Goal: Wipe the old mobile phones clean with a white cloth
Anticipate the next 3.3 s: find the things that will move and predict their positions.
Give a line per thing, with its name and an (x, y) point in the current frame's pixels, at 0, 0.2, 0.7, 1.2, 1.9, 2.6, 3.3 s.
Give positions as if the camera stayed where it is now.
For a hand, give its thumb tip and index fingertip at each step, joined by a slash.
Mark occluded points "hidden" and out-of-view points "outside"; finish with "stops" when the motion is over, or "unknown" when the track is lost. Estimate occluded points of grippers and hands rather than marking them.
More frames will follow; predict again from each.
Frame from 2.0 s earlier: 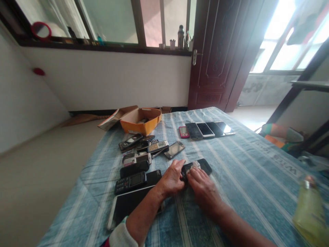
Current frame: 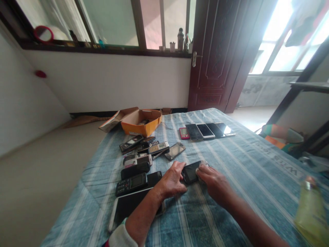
white cloth: (202, 166) (193, 168) (205, 169) (194, 165) (199, 164) (197, 163) (196, 163)
right hand: (204, 177)/(196, 179) (193, 182)/(187, 184) (209, 174)/(201, 176) (192, 179)/(186, 180) (202, 166)/(198, 168) (191, 168)/(189, 170) (191, 177)/(187, 176)

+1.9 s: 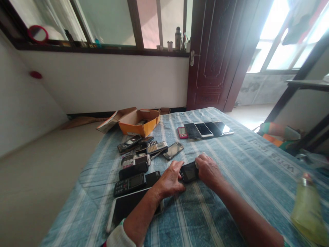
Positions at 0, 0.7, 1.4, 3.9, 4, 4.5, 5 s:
white cloth: (197, 163) (196, 163) (194, 162) (202, 170) (204, 170) (192, 166) (189, 166)
left hand: (183, 189)/(187, 164) (185, 187)/(186, 165) (184, 186)/(186, 167) (168, 221)/(170, 199) (185, 208)/(186, 181) (186, 185)/(185, 162) (185, 184)/(186, 163)
right hand: (201, 165)/(196, 168) (190, 167)/(188, 170) (190, 177)/(185, 176) (205, 173)/(199, 176) (206, 172)/(201, 176) (190, 181)/(183, 179) (185, 183)/(178, 179)

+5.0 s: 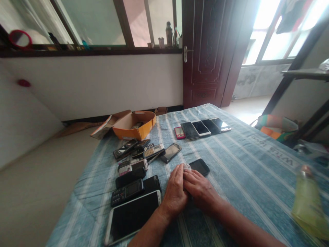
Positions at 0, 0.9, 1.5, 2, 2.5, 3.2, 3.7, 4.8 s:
white cloth: (187, 168) (205, 168) (189, 166) (199, 166) (186, 169) (199, 161) hidden (203, 162)
left hand: (184, 186)/(184, 165) (185, 187)/(184, 166) (185, 186)/(184, 166) (188, 183)/(184, 165) (187, 180)/(182, 161) (185, 182)/(184, 162) (188, 181)/(184, 161) (186, 183)/(186, 167)
right hand: (184, 186)/(177, 182) (211, 172)/(198, 170) (190, 184)/(182, 183) (204, 169)/(196, 169) (190, 168)/(184, 170) (202, 160)/(197, 162) (185, 171)/(181, 172) (205, 162)/(199, 157)

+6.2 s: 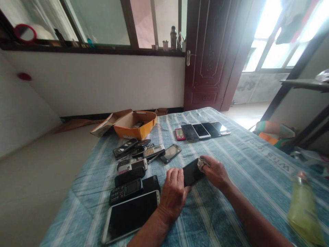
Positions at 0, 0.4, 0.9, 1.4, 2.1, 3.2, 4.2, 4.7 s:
right hand: (204, 165)/(198, 158) (206, 166)/(200, 161) (206, 164)/(199, 160) (206, 166)/(201, 169) (207, 168)/(204, 170) (206, 165)/(200, 166) (208, 168)/(206, 173) (205, 166)/(201, 168)

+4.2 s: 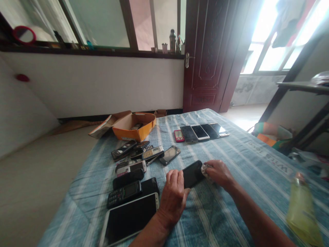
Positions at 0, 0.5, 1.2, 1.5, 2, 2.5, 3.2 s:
white cloth: (205, 169) (201, 167) (191, 174) (185, 179) (193, 176) (190, 178) (189, 177)
left hand: (185, 187)/(185, 171) (185, 187)/(184, 171) (183, 186)/(182, 172) (182, 185)/(182, 172) (185, 188)/(182, 174) (184, 192)/(183, 175) (181, 195)/(183, 174)
right hand: (208, 170)/(206, 175) (204, 167)/(200, 170) (196, 177)/(187, 170) (190, 186)/(182, 175) (201, 183)/(190, 172) (196, 183)/(187, 177) (184, 193)/(179, 191)

